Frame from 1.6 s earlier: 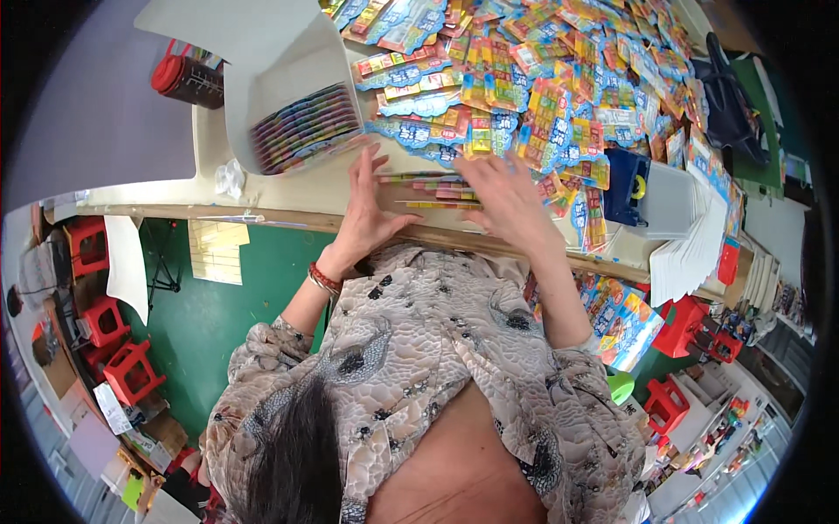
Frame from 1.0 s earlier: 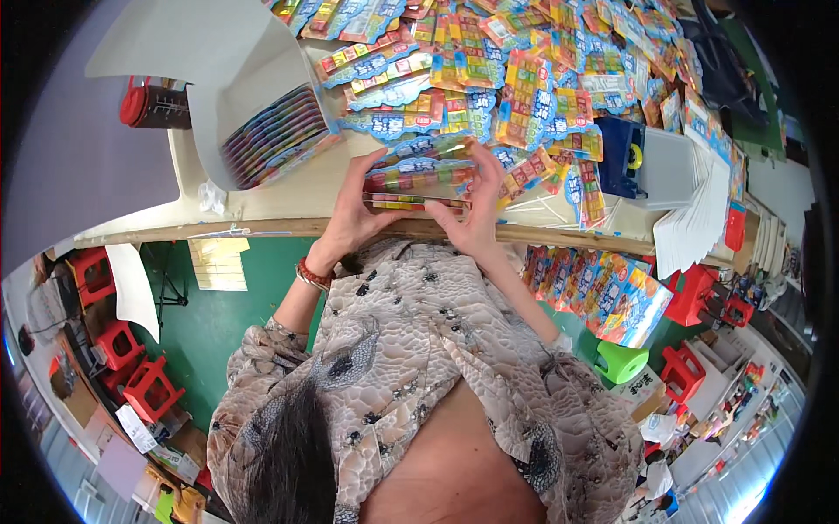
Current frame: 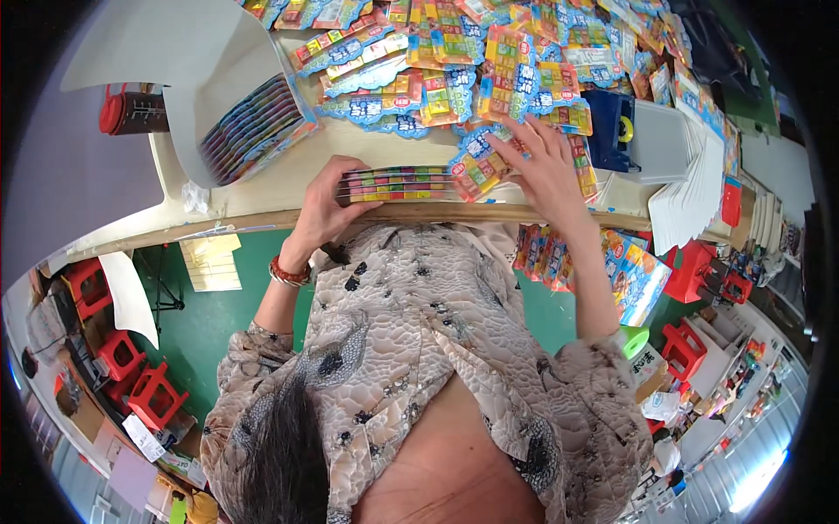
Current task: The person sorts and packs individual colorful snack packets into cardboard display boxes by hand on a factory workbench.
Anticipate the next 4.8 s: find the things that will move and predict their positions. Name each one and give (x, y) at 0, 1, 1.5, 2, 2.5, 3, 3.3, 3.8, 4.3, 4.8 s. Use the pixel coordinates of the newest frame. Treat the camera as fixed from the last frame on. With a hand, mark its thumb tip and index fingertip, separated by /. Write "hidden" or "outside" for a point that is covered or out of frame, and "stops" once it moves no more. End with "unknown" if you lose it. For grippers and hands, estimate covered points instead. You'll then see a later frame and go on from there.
stack of colorful snack packets: (396, 185) (409, 185) (406, 187) (414, 180) (407, 177) (409, 176) (410, 174) (417, 170) (411, 174) (410, 175)
colorful snack packet: (485, 160) (467, 143) (478, 161) (416, 165) hidden hidden hidden hidden hidden hidden
colorful snack packet: (447, 97) (447, 97) (447, 97) (449, 95) (412, 147) (411, 155) hidden hidden hidden hidden
colorful snack packet: hidden hidden hidden hidden (406, 32) (406, 32) (406, 32) (420, 12) (407, 67) (420, 151)
left hand: (375, 201)/(365, 169) (385, 201)/(386, 165) (389, 207)/(382, 140) (396, 201)/(390, 160) (391, 194)/(373, 134) (392, 204)/(384, 153) (395, 201)/(386, 150) (401, 196)/(395, 146) (392, 205)/(379, 140) (385, 209)/(394, 138)
right hand: (517, 170)/(496, 131) (487, 165)/(503, 114) (514, 158)/(514, 150) (457, 93)/(479, 103) (458, 150)/(451, 137) (433, 57)/(430, 17) (422, 45)/(461, 22) outside/(456, 5) (456, 68)/(443, 40) (449, 123)/(448, 95)

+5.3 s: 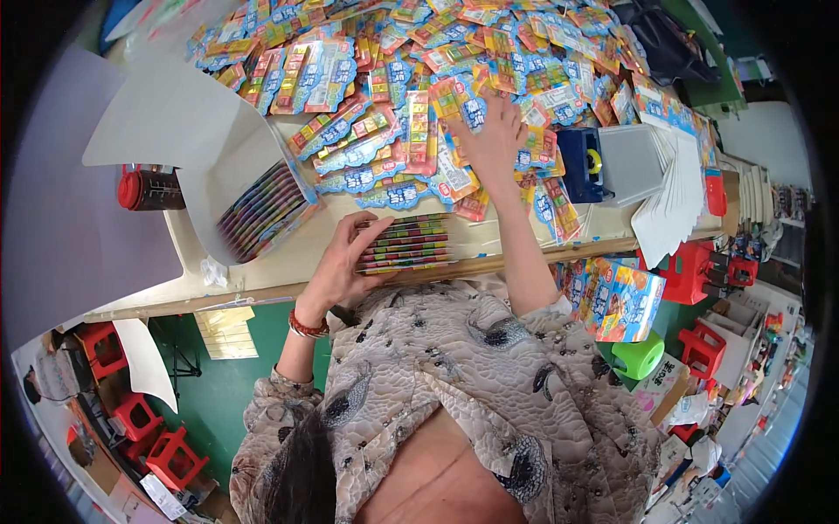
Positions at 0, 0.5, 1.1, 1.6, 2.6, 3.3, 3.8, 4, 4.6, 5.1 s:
stack of colorful snack packets: (405, 242) (404, 245) (400, 245) (401, 247) (388, 238) stops
colorful snack packet: (503, 115) (532, 132) (513, 122) (378, 208) (383, 210) hidden hidden hidden hidden hidden
left hand: (389, 278)/(389, 219) (392, 278)/(384, 215) (383, 280)/(360, 207) (390, 274)/(327, 201) (381, 277)/(338, 203) (377, 278)/(342, 208) (379, 280)/(334, 204) stops
right hand: (450, 121)/(489, 90) (529, 131)/(540, 133) (511, 133)/(533, 132) (389, 203)/(392, 191) (449, 229)/(431, 175) (433, 230)/(419, 192) (431, 226)/(418, 194) (426, 221)/(420, 193) (430, 217)/(426, 190) (432, 215)/(427, 191)

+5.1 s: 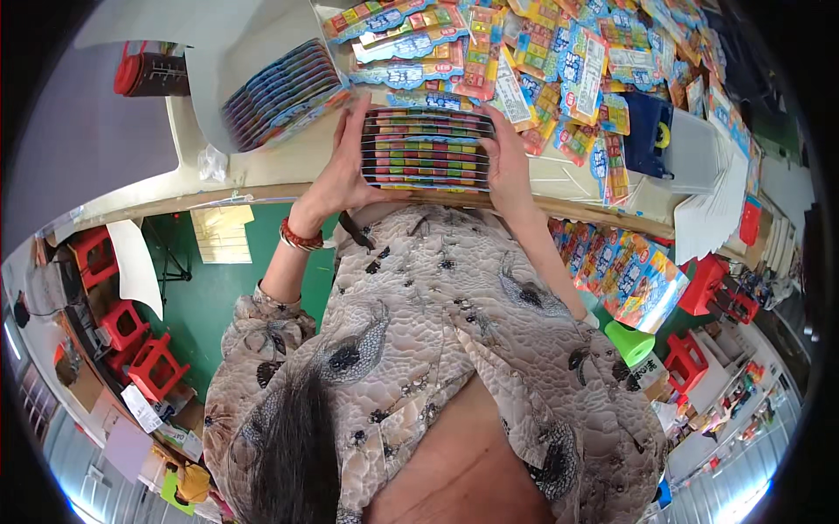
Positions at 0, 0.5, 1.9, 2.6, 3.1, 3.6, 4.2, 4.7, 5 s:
cardboard display box: (269, 73) (269, 73) (269, 73) (269, 73) (269, 73) (281, 51) (410, 60) (413, 66) (424, 73)
stack of colorful snack packets: (427, 149) (429, 152) (256, 29) (262, 34) (276, 30) (273, 20) (427, 20) (430, 30) (442, 39)
left hand: (406, 198)/(365, 98) (406, 195)/(381, 109) (253, 71)/(212, 21) (258, 64)/(223, 9) (265, 59)/(245, 20) (237, 86)/(230, 75) (331, 53)/(337, 16) (324, 97)/(310, 54) (347, 108)/(351, 57)
right hand: (486, 135)/(485, 107) (481, 174)/(488, 101) (303, 51)/outside (290, 36)/(247, 21) (290, 36)/outside outside (494, 53)/(547, 14) outside outside

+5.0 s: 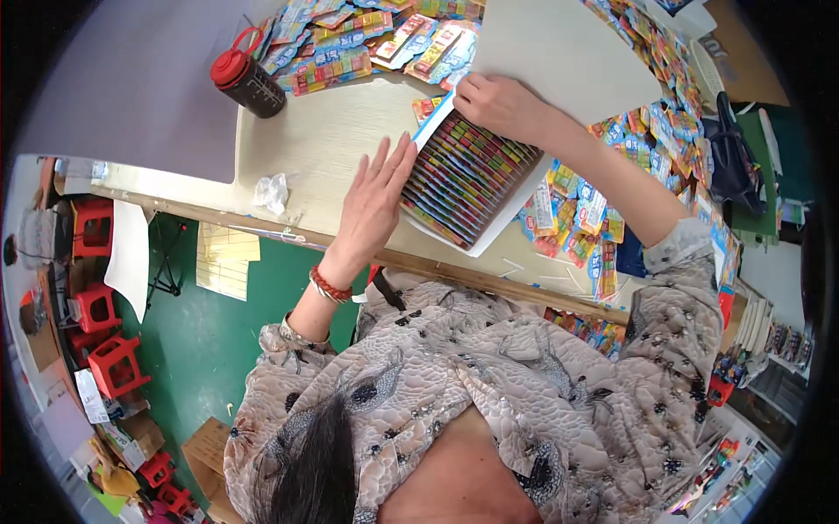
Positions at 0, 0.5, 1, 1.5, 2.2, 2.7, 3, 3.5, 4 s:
cardboard display box: (468, 173) (477, 171) (468, 161) (457, 156) (466, 161) (464, 160) (469, 160) (483, 165) (479, 160)
stack of colorful snack packets: (485, 147) (495, 140) (488, 132) (479, 126) (474, 125) hidden hidden hidden hidden
left hand: (399, 186)/(415, 144) (412, 201)/(414, 162) (469, 243)/(471, 197) (469, 250)/(475, 208) (424, 125)/(420, 89) (435, 81)/(446, 71) (424, 86)/(444, 83) (419, 208)/(439, 145) (413, 209)/(423, 186)
right hand: (473, 105)/(468, 99) (456, 94)/(457, 84) (539, 210)/(542, 201) (492, 191)/(498, 154) (531, 113)/(535, 113) (529, 125)/(517, 103) (540, 133)/(527, 116) (501, 232)/(530, 174) (503, 232)/(505, 211)

